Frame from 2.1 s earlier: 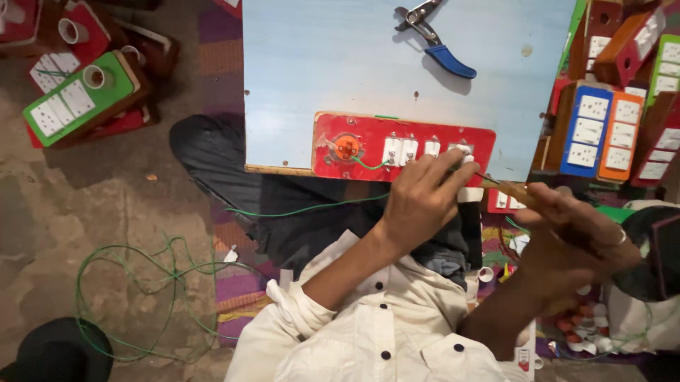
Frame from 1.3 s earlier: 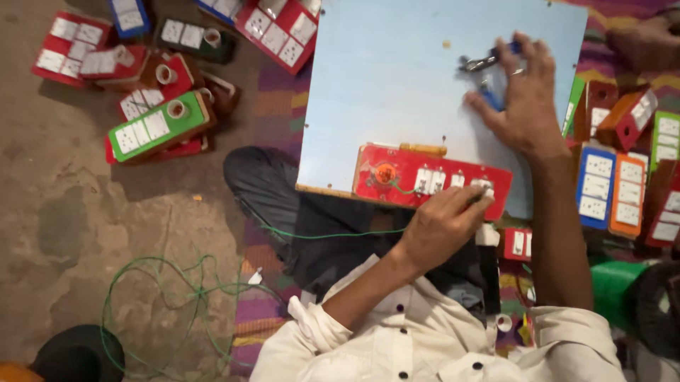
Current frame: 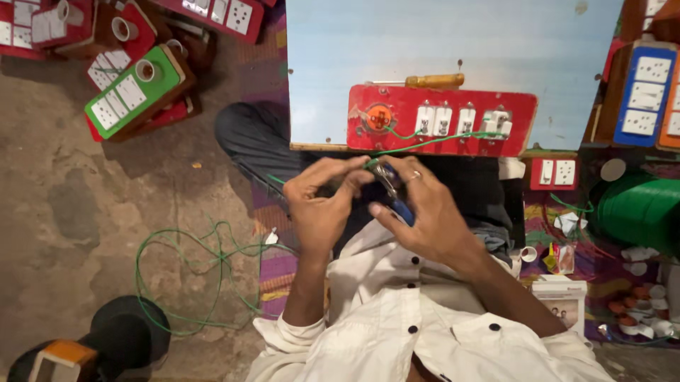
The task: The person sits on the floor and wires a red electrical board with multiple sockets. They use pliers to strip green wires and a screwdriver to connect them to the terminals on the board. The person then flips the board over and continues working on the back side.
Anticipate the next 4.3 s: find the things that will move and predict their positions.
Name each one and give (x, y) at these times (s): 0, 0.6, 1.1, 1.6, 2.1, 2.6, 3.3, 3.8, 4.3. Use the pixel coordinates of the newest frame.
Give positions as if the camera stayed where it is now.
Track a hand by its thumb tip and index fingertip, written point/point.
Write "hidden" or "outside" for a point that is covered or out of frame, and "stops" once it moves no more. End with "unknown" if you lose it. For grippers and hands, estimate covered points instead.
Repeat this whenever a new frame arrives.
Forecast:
blue-handled wire stripper pliers: (392, 189) (440, 215) (528, 190) (498, 171) (508, 41) outside stops
yellow-handled screwdriver: (425, 81) (425, 81) (425, 81) (425, 81) (425, 81) (433, 82) (436, 158) (428, 167) (503, 191)
long green wire: (370, 161) (382, 161) (469, 146) (463, 149) (436, 136) (379, 159) (391, 131) (414, 137) (460, 145)
left hand: (367, 165)/(363, 150) (389, 168)/(375, 172) (501, 164)/(454, 155) (498, 166)/(450, 157) (422, 147)/(420, 150) (357, 143)/(370, 139) (381, 141)/(383, 131) (405, 143)/(402, 136) (461, 160)/(460, 153)
right hand: (378, 202)/(389, 170) (420, 224)/(424, 203) (494, 185)/(540, 138) (486, 182)/(497, 172) (482, 74)/(520, 34) (450, 81)/(461, 71) (413, 158)/(422, 136) (409, 159)/(417, 139) (489, 183)/(492, 170)

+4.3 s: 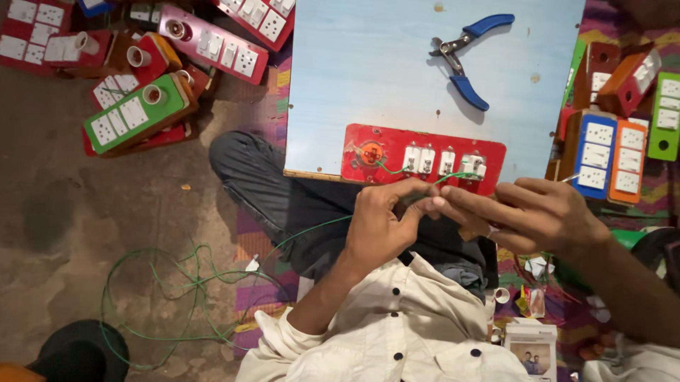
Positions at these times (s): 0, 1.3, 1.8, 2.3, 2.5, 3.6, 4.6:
yellow-handled screwdriver: (473, 228) (512, 186) (488, 238) (488, 205) (482, 237) (444, 143) (472, 99)
long green wire: (436, 185) (429, 179) (430, 176) (429, 173) (429, 174) (306, 227) (374, 182)
left hand: (436, 197)/(435, 191) (436, 208)/(443, 193) (436, 203)/(441, 194) (431, 193)/(435, 186) (437, 195)/(437, 188) (408, 187)/(409, 183) (379, 164)/(366, 149)
right hand: (461, 220)/(463, 209) (477, 204)/(475, 203) (469, 226)/(462, 200) (476, 193)/(476, 187) (457, 230)/(456, 195) (431, 134)/(444, 130) (457, 104)/(500, 78)

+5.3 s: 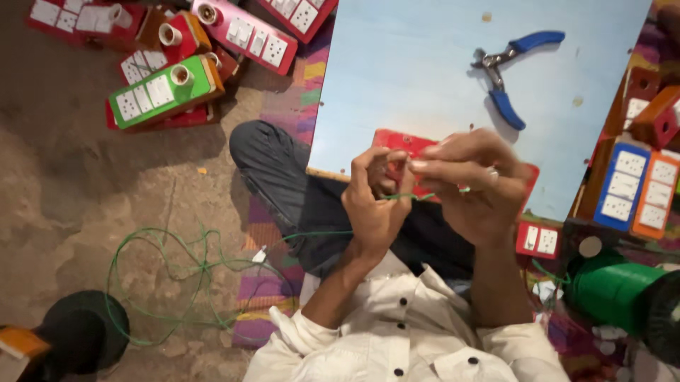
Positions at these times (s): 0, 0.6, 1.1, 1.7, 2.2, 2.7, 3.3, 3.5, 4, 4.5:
yellow-handled screwdriver: (441, 170) (427, 178) (512, 156) (457, 213) (451, 203) (448, 192) (446, 196) (448, 194) (446, 198) (448, 203)
long green wire: (402, 196) (390, 197) (433, 205) (422, 190) (421, 174) (418, 173) (417, 175) (418, 174) stops
left hand: (409, 163)/(383, 148) (409, 174)/(386, 151) (422, 213)/(425, 197) (402, 180)/(401, 169) (406, 176)/(393, 143) (404, 176)/(395, 144) (402, 176)/(402, 147) (406, 177)/(403, 147) (411, 176)/(404, 145) (403, 176)/(400, 153)
right hand: (414, 181)/(424, 161) (409, 194)/(411, 178) (503, 168)/(505, 127) (428, 197)/(430, 183) (427, 185)/(433, 170) (423, 174)/(431, 162) stops

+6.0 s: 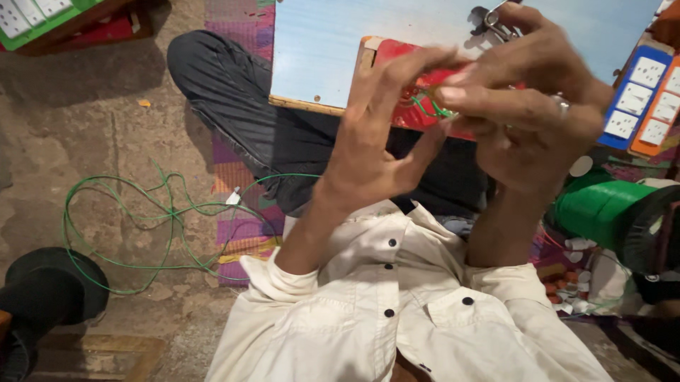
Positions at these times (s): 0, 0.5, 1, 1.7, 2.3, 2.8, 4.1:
yellow-handled screwdriver: (457, 93) (452, 96) (481, 97) (457, 122) (538, 74) (461, 87) (449, 95)
long green wire: (427, 106) (427, 106) (427, 106) (418, 96) (431, 112) stops
left hand: (438, 116)/(433, 58) (440, 100)/(422, 60) (408, 105)/(409, 49) (398, 106)/(399, 55) (416, 110)/(401, 61) (415, 91)/(398, 61) (416, 91)/(417, 57)
right hand: (444, 126)/(452, 100) (447, 117)/(458, 91) (451, 99)/(472, 71) (431, 101)/(437, 90) (510, 79)/(565, 26) (444, 96)/(476, 75) (463, 94)/(451, 98)

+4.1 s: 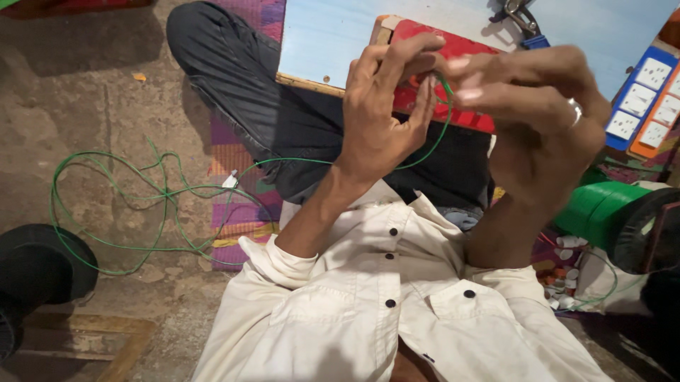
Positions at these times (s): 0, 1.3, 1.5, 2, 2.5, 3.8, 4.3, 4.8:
yellow-handled screwdriver: (473, 81) (460, 81) (467, 77) (493, 73) hidden (550, 85) (459, 84) (437, 96)
red socket board with orange bulb holder: (483, 79) (483, 79) (483, 79) (483, 79) (483, 79) hidden (497, 94) (497, 94)
left hand: (431, 78)/(437, 41) (458, 97)/(441, 39) (460, 90)/(442, 56) (446, 85)/(454, 60) (448, 77)/(475, 45) unknown
right hand: (487, 81)/(476, 84) (455, 97)/(482, 63) (441, 99)/(478, 57) (464, 79)/(477, 51) (489, 85)/(494, 68) (539, 91)/(578, 84) (466, 145)/(469, 139) (428, 159)/(433, 164)

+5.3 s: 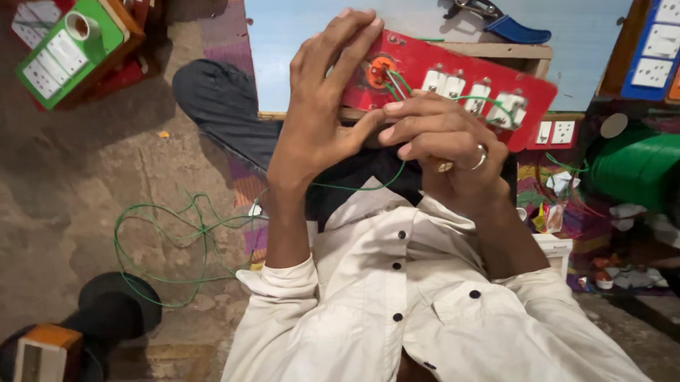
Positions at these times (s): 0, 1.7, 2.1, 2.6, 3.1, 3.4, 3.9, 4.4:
blue-handled wire stripper pliers: (495, 18) (495, 18) outside (538, 173) (508, 205) (412, 241) (458, 175) (495, 181)
yellow-handled screwdriver: (416, 119) outside hidden hidden hidden hidden hidden hidden
long green wire: (397, 172) (423, 69) (440, 111) (489, 128) (467, 151) (327, 142) (416, 140) (446, 152)
left hand: (387, 117)/(364, 19) (400, 124)/(407, 71) (432, 128)/(427, 112) (467, 143)/(466, 134) (487, 89)/(511, 74) (293, 45)/(288, 35) (383, 146)/(375, 144) (448, 171)/(433, 161)
right hand: (413, 142)/(418, 149) (520, 4)/outside (634, 23)/(623, 14) (477, 177)/(482, 137) (458, 203)/(469, 184) (401, 247)/(405, 209) (404, 182)/(429, 130) (451, 170)/(470, 151)

